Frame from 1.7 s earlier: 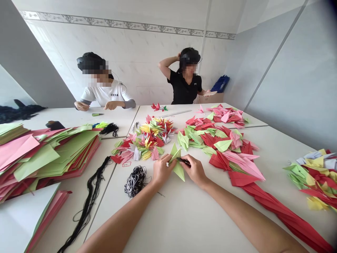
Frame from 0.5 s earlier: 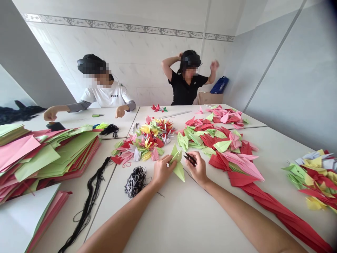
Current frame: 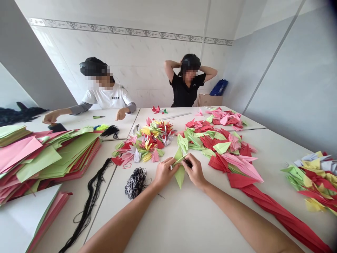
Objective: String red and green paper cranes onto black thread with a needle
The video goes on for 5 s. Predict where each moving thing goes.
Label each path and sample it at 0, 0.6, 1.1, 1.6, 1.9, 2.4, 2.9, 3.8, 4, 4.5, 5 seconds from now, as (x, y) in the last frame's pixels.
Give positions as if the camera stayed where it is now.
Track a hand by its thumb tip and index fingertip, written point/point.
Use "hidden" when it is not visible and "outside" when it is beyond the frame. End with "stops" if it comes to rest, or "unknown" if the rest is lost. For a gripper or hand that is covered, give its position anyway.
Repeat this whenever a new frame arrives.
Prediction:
black thread snips: (188, 163) (267, 131) (282, 130) (285, 127) hidden hidden hidden hidden hidden (208, 172) (193, 153)
needle with black thread: hidden (234, 132) (240, 132) (233, 141) (208, 173) (233, 191) (233, 193) (232, 191) (231, 190) (211, 199) (203, 188)
green paper crane: (179, 166) (169, 154) (174, 158) (184, 170) (185, 189) stops
left hand: (178, 164)/(175, 169) (170, 154)/(171, 159) (174, 157)/(174, 164) (182, 167)/(184, 162) (181, 164)/(184, 168) (221, 167)/(229, 164) (229, 167)/(229, 164) (225, 153)/(231, 144) (208, 141)/(213, 134) (184, 145)/(184, 138) (182, 138)/(180, 136)
right hand: (182, 161)/(184, 164) (262, 120)/(259, 128) (277, 122)/(278, 123) (278, 117)/(275, 122) (219, 170)/(219, 173) (261, 212)/(253, 197) (269, 206)/(260, 193) (252, 191)/(246, 186) (246, 187)/(245, 191) (202, 169)/(202, 173) (190, 151)/(190, 153)

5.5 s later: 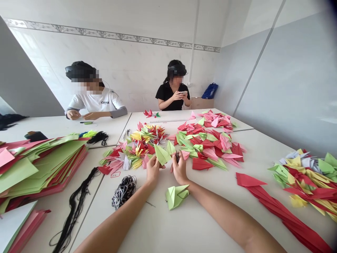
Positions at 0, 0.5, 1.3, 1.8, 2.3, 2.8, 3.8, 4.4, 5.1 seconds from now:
black thread snips: (177, 157) (178, 158) (179, 157) (181, 155) (172, 163) stops
needle with black thread: hidden hidden hidden (181, 179) (185, 194) stops
right hand: (174, 154)/(174, 158) (173, 155)/(174, 158) (174, 154)/(175, 158) (176, 153)/(176, 157) (168, 162)/(168, 163) (169, 162)/(167, 162) (169, 161)/(168, 163) (168, 161)/(168, 164) (168, 162)/(167, 165)

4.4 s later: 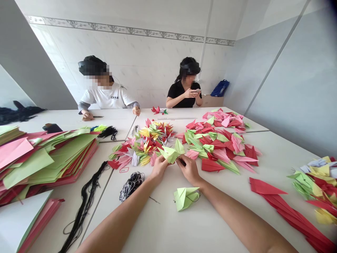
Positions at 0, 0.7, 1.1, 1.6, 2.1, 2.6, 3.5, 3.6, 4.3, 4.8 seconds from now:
black thread snips: (182, 162) (180, 162) (181, 162) (181, 163) (180, 166) (184, 158) (181, 160) (181, 160) (183, 164) (189, 158)
needle with black thread: (194, 196) (194, 196) (176, 169) (176, 169) hidden hidden hidden hidden hidden hidden
green paper crane: (170, 154) (168, 155) (168, 156) (170, 156) (169, 157) (174, 157) (173, 160) (173, 160) (176, 161) (177, 161)
left hand: (174, 158)/(174, 157) (174, 159)/(173, 158) (172, 158)/(172, 155) (174, 159)/(174, 158) (172, 157)/(172, 160) (173, 158)/(172, 162) (171, 159)/(171, 163) (172, 158)/(171, 164) (173, 160)/(173, 165) (176, 159)/(172, 167)
right hand: (177, 160)/(177, 163) (176, 160)/(175, 164) (177, 161)/(176, 155) (175, 163)/(174, 156) (175, 166)/(174, 158) (180, 159)/(181, 152) (178, 160)/(178, 158) (178, 160)/(178, 158) (177, 162)/(179, 157) (186, 152)/(185, 155)

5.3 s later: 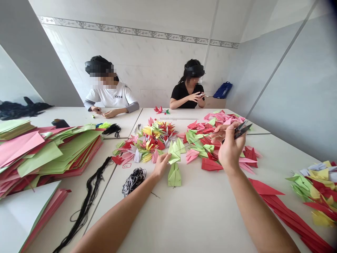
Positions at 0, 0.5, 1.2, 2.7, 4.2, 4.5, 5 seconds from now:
black thread snips: (240, 131) (250, 125) (227, 128) (310, 138) (205, 138) (178, 158) (188, 152)
needle with black thread: (203, 144) (212, 134) (202, 144) (235, 159) (196, 151) (190, 159) (182, 170)
green paper crane: (175, 176) (181, 172) (184, 171) (221, 202) (199, 185) (193, 199) (191, 197)
green paper crane: (174, 153) (178, 151) (178, 152) (223, 188) (203, 176) (192, 189) (192, 186)
green paper crane: (181, 145) (181, 145) (181, 145) (181, 145) (178, 158) (173, 150) (173, 150)
left hand: (172, 153)/(172, 162) (174, 155)/(177, 161) (176, 162)/(176, 152) (186, 172)/(188, 170) (174, 159)/(178, 156) (171, 153)/(168, 152) (169, 149)/(169, 152)
right hand: (229, 125)/(229, 127) (238, 120)/(240, 123) (217, 125)/(220, 129) (305, 123)/(298, 129) (199, 136)/(202, 140) (173, 156)/(176, 159) (182, 153)/(185, 155)

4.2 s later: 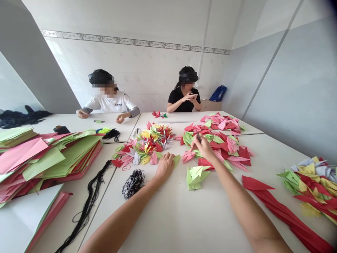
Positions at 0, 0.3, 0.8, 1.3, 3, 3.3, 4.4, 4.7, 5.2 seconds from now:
black thread snips: (199, 138) (175, 158) (184, 153) (183, 157) (178, 162) stops
needle with black thread: (191, 151) (186, 159) (179, 170) (177, 171) stops
green paper crane: (194, 183) (189, 196) (188, 196) (184, 202) stops
green paper crane: (197, 174) (188, 187) (189, 185) (185, 188) stops
green paper crane: (176, 160) (170, 152) (170, 152) (171, 151) (166, 152) (166, 152) (168, 153) stops
left hand: (172, 161)/(175, 158) (168, 154)/(166, 155) (167, 151)/(167, 154) (167, 156)/(166, 152) (167, 151)/(169, 152) (169, 153)/(171, 154) (172, 157)/(173, 155) stops
right hand: (193, 137)/(196, 141) (170, 157)/(172, 160) (179, 154)/(182, 156) (179, 157)/(178, 151) (173, 162)/(174, 161) (172, 162)/(174, 161) (177, 162)/(177, 162) stops

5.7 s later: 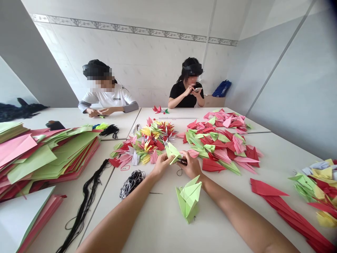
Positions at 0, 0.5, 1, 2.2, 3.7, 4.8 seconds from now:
black thread snips: (183, 161) (183, 157) (182, 158) (183, 159) (222, 127) (248, 122)
needle with black thread: (180, 171) (180, 173) (180, 173) hidden (200, 138) (212, 145)
green paper crane: (189, 206) (189, 206) (189, 206) (189, 206) (184, 184) (186, 190)
green paper crane: (190, 192) (190, 192) (190, 192) (190, 192) (182, 173) (188, 181)
green paper crane: (173, 153) (175, 158) (174, 159) (176, 161) (175, 151) (191, 171)
left hand: (176, 155)/(176, 158) (174, 155)/(173, 158) (175, 155)/(171, 161) (177, 158)/(173, 164) (173, 153)/(172, 161) (167, 145)/(171, 141)
right hand: (177, 160)/(179, 153) (182, 157)/(182, 155) (180, 159)/(180, 158) (179, 160)/(180, 157) (215, 125)/(215, 128) (238, 120)/(236, 123)

